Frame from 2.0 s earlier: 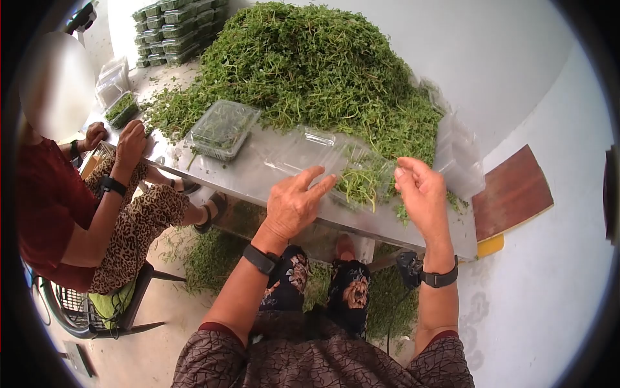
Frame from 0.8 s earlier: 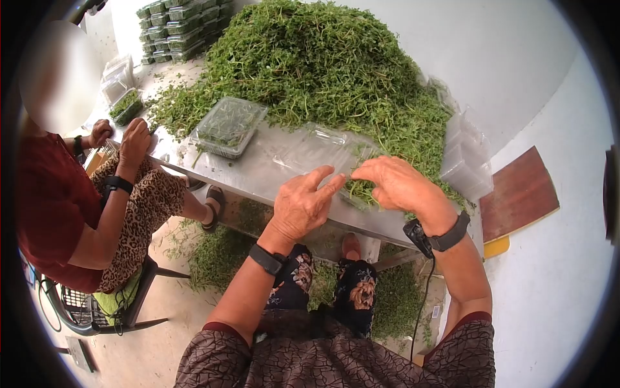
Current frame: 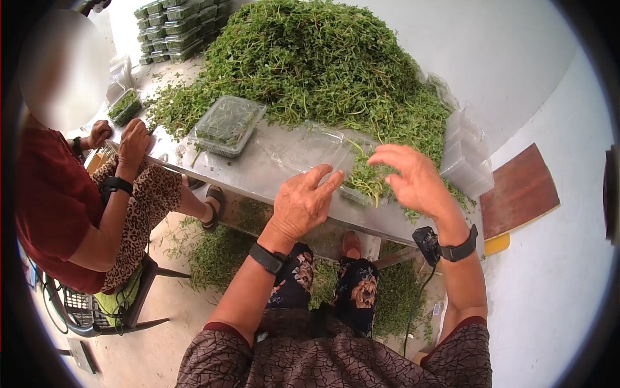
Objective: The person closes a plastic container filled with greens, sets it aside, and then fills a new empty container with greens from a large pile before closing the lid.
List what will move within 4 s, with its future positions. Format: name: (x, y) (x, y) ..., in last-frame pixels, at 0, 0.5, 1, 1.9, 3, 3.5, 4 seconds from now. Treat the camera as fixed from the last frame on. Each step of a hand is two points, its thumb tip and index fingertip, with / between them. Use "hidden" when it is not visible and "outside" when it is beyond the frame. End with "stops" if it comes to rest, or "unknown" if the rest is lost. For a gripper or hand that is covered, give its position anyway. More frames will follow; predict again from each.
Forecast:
left hand: (324, 192)/(341, 173) (325, 194)/(343, 175) (326, 193)/(342, 174) (329, 196)/(344, 178) (334, 201)/(341, 181) stops
right hand: (388, 176)/(376, 158) (380, 193)/(365, 190) (372, 166)/(375, 164) (359, 190)/(368, 193) (358, 197)/(351, 185) (383, 181)/(381, 173) (366, 198)/(382, 207)

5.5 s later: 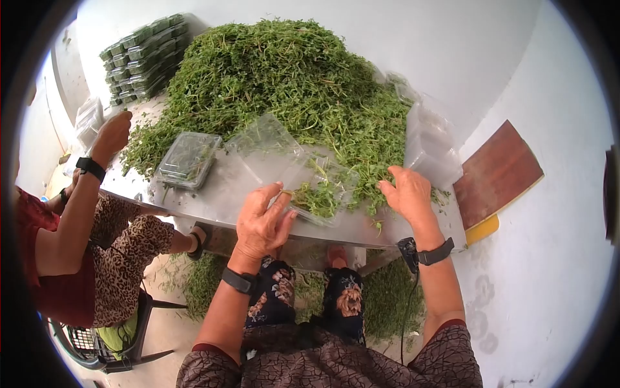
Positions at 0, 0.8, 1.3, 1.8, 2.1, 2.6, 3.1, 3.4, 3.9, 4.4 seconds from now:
handful of leafy greens: (386, 177) (392, 175) (394, 161) (371, 141) (321, 189) (321, 189) (319, 188) (310, 190) (317, 190) (322, 189)
right hand: (382, 181)/(392, 177) (406, 172)/(409, 168) (418, 156)/(419, 149) (405, 134)/(401, 121) (353, 183)/(341, 154) (357, 195)/(350, 179) (331, 201)/(342, 203) (318, 208)/(314, 191) (307, 211)/(303, 199) (323, 193)/(330, 193)

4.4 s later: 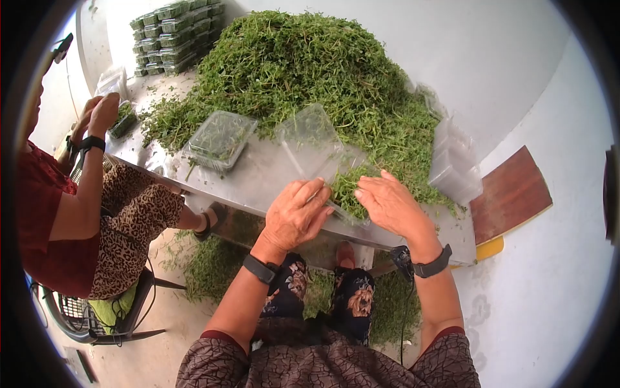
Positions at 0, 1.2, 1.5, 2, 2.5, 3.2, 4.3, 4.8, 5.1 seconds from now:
small bunch of green sprigs: hidden hidden hidden hidden (408, 212) (411, 209) (353, 180) hidden hidden
left hand: (325, 211)/(329, 190) (321, 212)/(332, 192) (325, 212)/(330, 193) (324, 210)/(330, 193) (321, 210)/(327, 192) (320, 209)/(326, 189) (321, 210)/(327, 190) (315, 207)/(322, 186) (316, 174)/(318, 157)
right hand: (358, 192)/(363, 192) (330, 209)/(334, 208) (360, 196)/(357, 189) (364, 199)/(371, 205) (406, 203)/(418, 195) (418, 199)/(420, 197) (374, 212)/(378, 192) (370, 219)/(385, 192) (370, 219)/(384, 191)

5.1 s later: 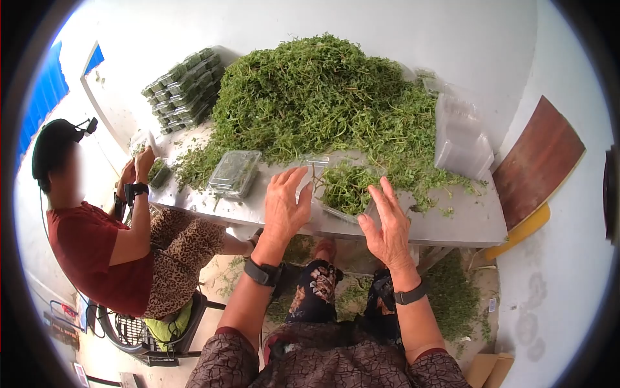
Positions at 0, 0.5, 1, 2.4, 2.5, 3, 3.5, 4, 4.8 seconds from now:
left hand: (305, 185)/(304, 170) (350, 199)/(351, 183) (361, 197)/(350, 182) (327, 185)/(324, 175) (330, 185)/(330, 175) (345, 193)/(343, 179) (349, 193)/(348, 174) (357, 201)/(356, 193) (368, 195)/(364, 178)

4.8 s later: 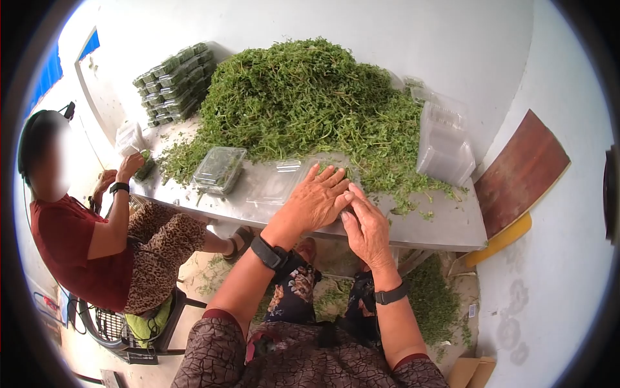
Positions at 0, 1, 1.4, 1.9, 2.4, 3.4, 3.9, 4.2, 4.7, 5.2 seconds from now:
left hand: (350, 196)/(347, 180) (310, 182)/(317, 180) (323, 199)/(320, 194) (321, 210)/(317, 188) (320, 273)/(322, 263) (322, 274)/(318, 274) stops
right hand: (345, 214)/(348, 191) (345, 212)/(347, 192) (345, 213)/(347, 192) (344, 211)/(348, 189) (380, 198)/(383, 176) (384, 139)/(383, 125) (392, 148)/(391, 146) (397, 159)/(399, 158) (371, 179)/(381, 162) (394, 155)/(394, 150)

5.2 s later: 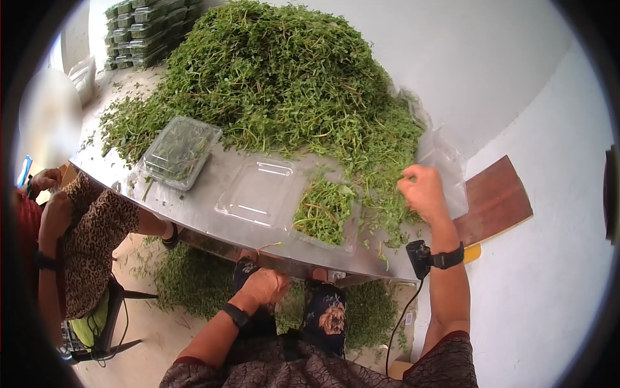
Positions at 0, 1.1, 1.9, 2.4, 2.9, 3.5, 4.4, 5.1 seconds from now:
small bunch of green sprigs: (389, 186) (323, 206) (323, 206) (323, 206) (323, 206) hidden hidden hidden
handful of leafy greens: hidden hidden (356, 139) (348, 138) (382, 145) (329, 203) stops
right hand: (400, 183)/(399, 175) (342, 211)/(336, 191) (357, 157)/(370, 149) (345, 146)/(359, 148) (390, 147)/(394, 153) (370, 203)/(369, 193) (353, 244)/(354, 231) (379, 183)/(377, 183)

